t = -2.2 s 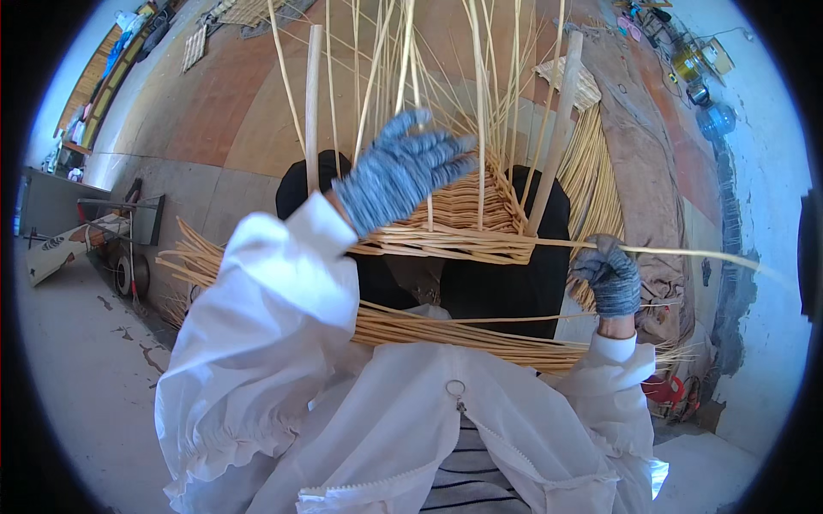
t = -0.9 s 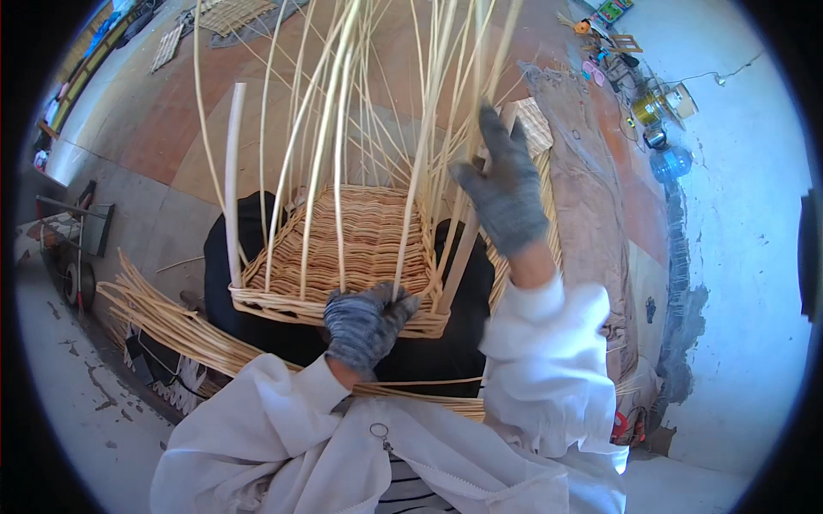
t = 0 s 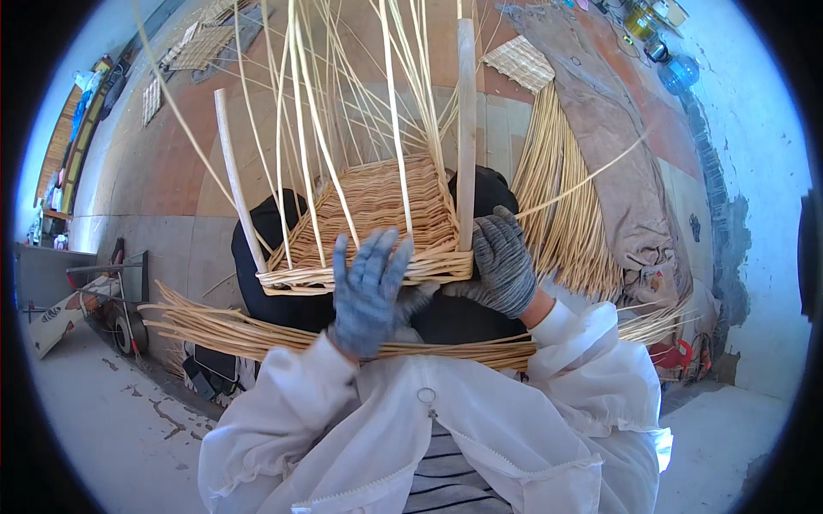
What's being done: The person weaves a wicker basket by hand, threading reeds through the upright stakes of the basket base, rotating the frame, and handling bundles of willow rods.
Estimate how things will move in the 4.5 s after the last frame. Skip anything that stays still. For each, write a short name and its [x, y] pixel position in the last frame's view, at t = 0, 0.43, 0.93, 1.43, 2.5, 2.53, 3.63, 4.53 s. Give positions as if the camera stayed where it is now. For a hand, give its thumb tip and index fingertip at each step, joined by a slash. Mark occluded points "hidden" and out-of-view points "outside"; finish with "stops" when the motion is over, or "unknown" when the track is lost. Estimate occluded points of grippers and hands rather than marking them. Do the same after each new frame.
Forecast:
wicker basket with upright stakes: [370, 221] [359, 220] [361, 218] [360, 222] [353, 240] [355, 235] [376, 215] [372, 220]
single willow rod: [547, 203] [547, 258] [571, 209] [558, 217] [629, 423] [634, 417] [440, 18] [379, 261]
left hand: [415, 281]/[415, 251] [414, 282]/[427, 241] [465, 285]/[452, 242] [461, 287]/[448, 238] [611, 393]/[608, 376] [607, 391]/[602, 372] outside/[487, 47] [361, 283]/[344, 238]
right hand: [453, 288]/[471, 230] [441, 282]/[472, 239] [461, 204]/[460, 195] [472, 229]/[479, 220] [479, 211]/[475, 200] [473, 212]/[473, 203] [436, 237]/[447, 221] [435, 287]/[459, 227]

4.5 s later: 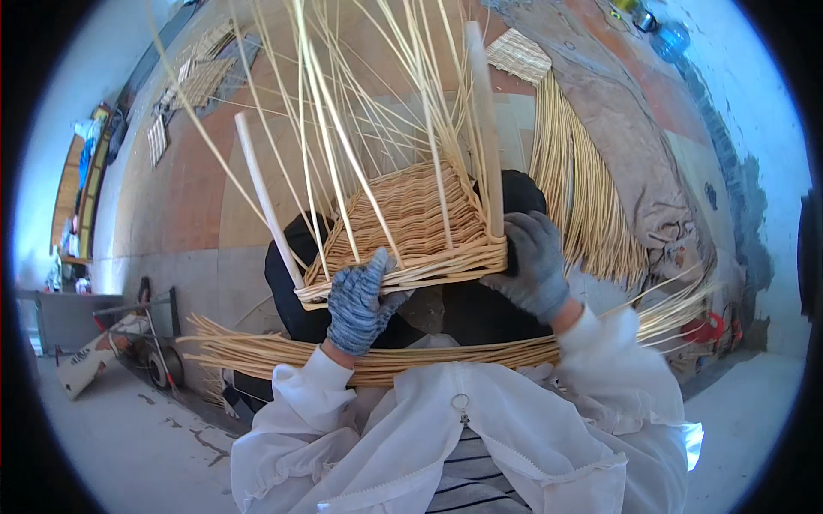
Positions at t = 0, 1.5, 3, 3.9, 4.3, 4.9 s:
wicker basket with upright stakes: [405, 229] [399, 244] [398, 236] [398, 231] [396, 229] [391, 226]
bundle of willow rods: [418, 360] [381, 362] [438, 363] stops
single willow rod: hidden hidden [607, 254] [592, 235] [584, 174] [407, 56]
left hand: [402, 292]/[381, 249] [320, 374]/[313, 356] [336, 235]/[349, 215] [418, 241]/[407, 236] [442, 261]/[418, 247] [425, 236]/[412, 241]
right hand: [477, 286]/[494, 225] [474, 321]/[476, 306] [566, 262]/[554, 253] [518, 254]/[514, 247] [516, 203]/[523, 188] [393, 108]/[403, 74]

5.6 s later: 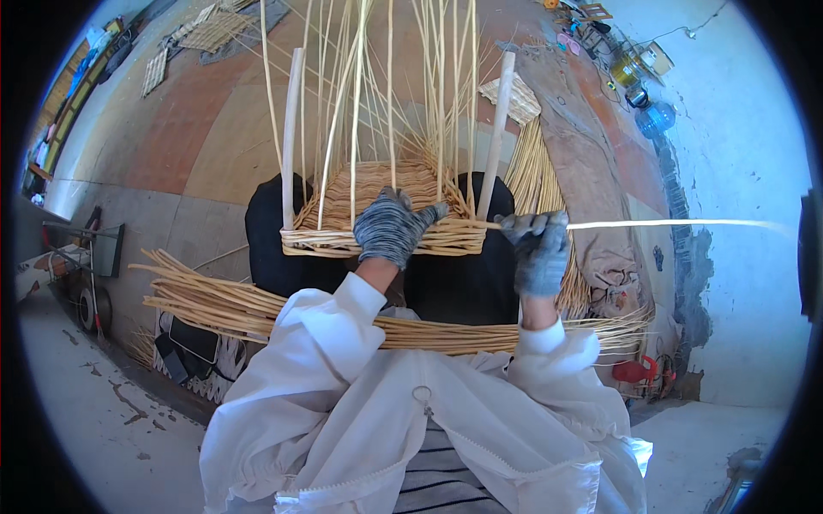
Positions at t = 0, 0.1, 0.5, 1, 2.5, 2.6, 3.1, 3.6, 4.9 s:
bundle of willow rods: [405, 334] [405, 334] [405, 334] [405, 334] [326, 324] [325, 325] [330, 334] [326, 323] [340, 334]
single willow rod: [579, 226] [571, 246] [559, 235] [547, 224] stops
left hand: [445, 212]/[399, 208] [446, 211]/[398, 209] [425, 228]/[380, 196] [393, 253]/[398, 217] [273, 325]/[271, 308] [276, 332]/[273, 314] [280, 332]/[283, 320] [266, 283]/[261, 292] [271, 298]/[253, 261]
right hand: [552, 215]/[531, 229] [534, 219]/[515, 237] [550, 229]/[531, 236] [432, 249]/[457, 214] [394, 314]/[397, 303] [394, 312]/[396, 303] [406, 294]/[407, 283] [386, 305]/[385, 281] [393, 333]/[394, 309]

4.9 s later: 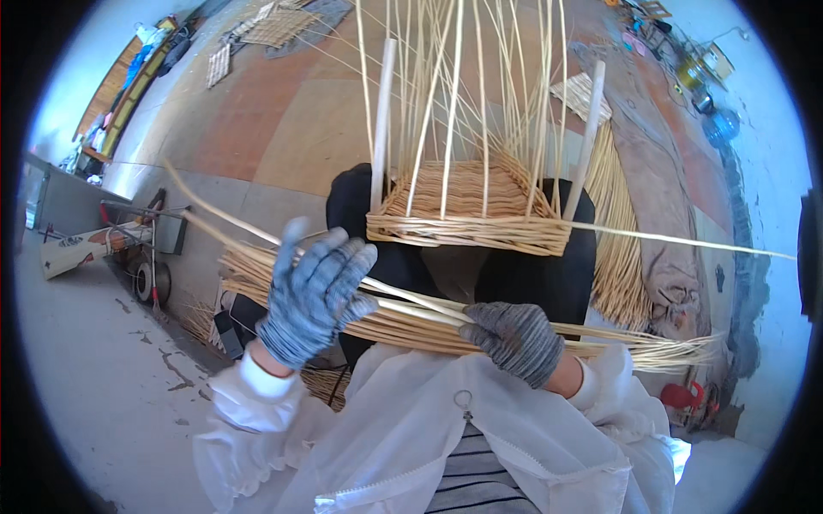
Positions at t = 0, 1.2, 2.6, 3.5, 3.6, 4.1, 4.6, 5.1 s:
wicker basket with upright stakes: [469, 206] [469, 206] [460, 194] [459, 199] [454, 196] [452, 187] [458, 200] [467, 206]
bundle of willow rods: [411, 328] [453, 319] stops
single willow rod: [399, 296] [507, 231] [546, 200] [593, 202] [578, 163] [485, 29] [587, 190] [583, 157]
left hand: [346, 286]/[332, 248] [417, 246]/[426, 231] [441, 245]/[440, 210] [471, 240]/[450, 235] [472, 233]/[451, 235] [464, 207]/[443, 224] [472, 211]/[442, 221] [486, 207]/[443, 219]
right hand: [466, 331]/[470, 308] [541, 248]/[527, 247] [552, 213]/[542, 216] [569, 221]/[586, 210] [555, 188]/[561, 164] [479, 49]/[489, 30] [614, 175]/[613, 187] [594, 182]/[587, 208]

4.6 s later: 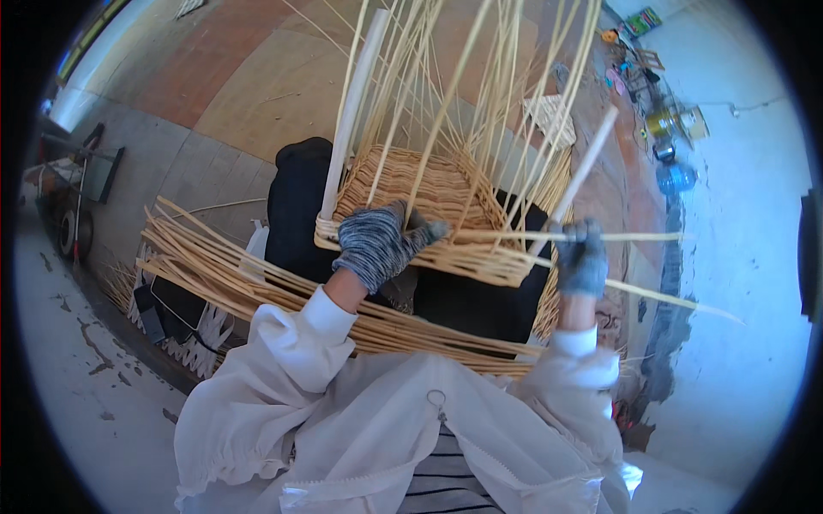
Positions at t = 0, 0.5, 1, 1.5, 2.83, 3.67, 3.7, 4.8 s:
wicker basket with upright stakes: [424, 208] [430, 220] [448, 219] [435, 207] [431, 216] stops
bundle of willow rods: [386, 332] [386, 332] [386, 332] [386, 332] [386, 332] [309, 305] [307, 305] [264, 304]
single willow rod: [566, 236] [590, 203] [606, 261] [589, 275] [589, 259] [588, 236] stops
left hand: [444, 229]/[404, 230] [460, 229]/[405, 227] [491, 172]/[477, 118] [504, 250]/[496, 227] [383, 259]/[405, 225] [244, 274]/[237, 258] [242, 280]/[236, 261] [237, 337]/[229, 278]
right hand: [595, 228]/[590, 238] [587, 242]/[571, 263] [576, 250]/[565, 254] [590, 262]/[583, 264] [507, 290]/[523, 249] [408, 305]/[416, 297] [405, 308]/[411, 297] [315, 358]/[307, 345]

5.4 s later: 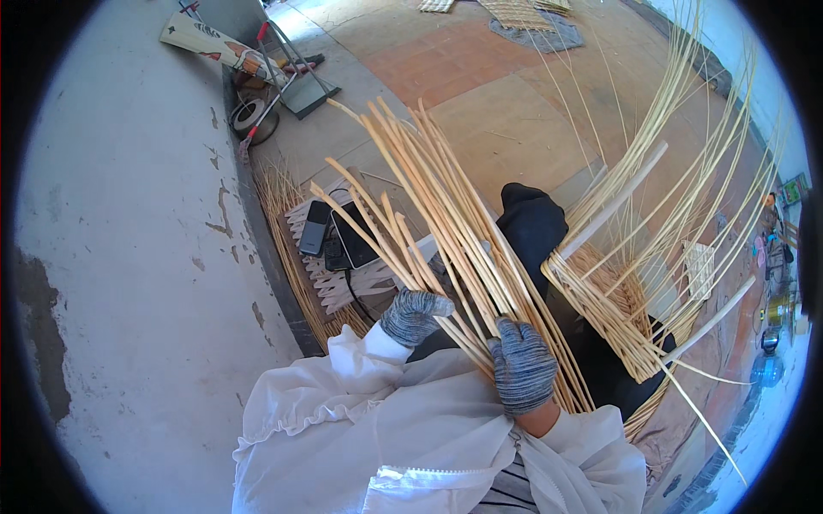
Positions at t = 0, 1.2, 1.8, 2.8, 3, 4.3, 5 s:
wicker basket with upright stakes: [607, 306] [607, 306] [607, 306] [612, 279] [610, 283] [613, 295] [598, 280]
bundle of willow rods: [478, 283] [529, 339] [504, 326] stops
single willow rod: hidden hidden [633, 312] [656, 327] [653, 338] [670, 363] [679, 194]
left hand: [445, 307]/[461, 253] [504, 315]/[521, 296] [528, 294]/[541, 283] [567, 247]/[556, 249] [564, 249]/[551, 256] [594, 282]/[590, 280] [581, 273]/[572, 274]
right hand: [497, 343]/[504, 323] [556, 399]/[566, 382] [581, 400]/[598, 386] [677, 325]/[660, 334] [673, 331]/[654, 334] [655, 347]/[657, 349] [661, 193]/[686, 176]

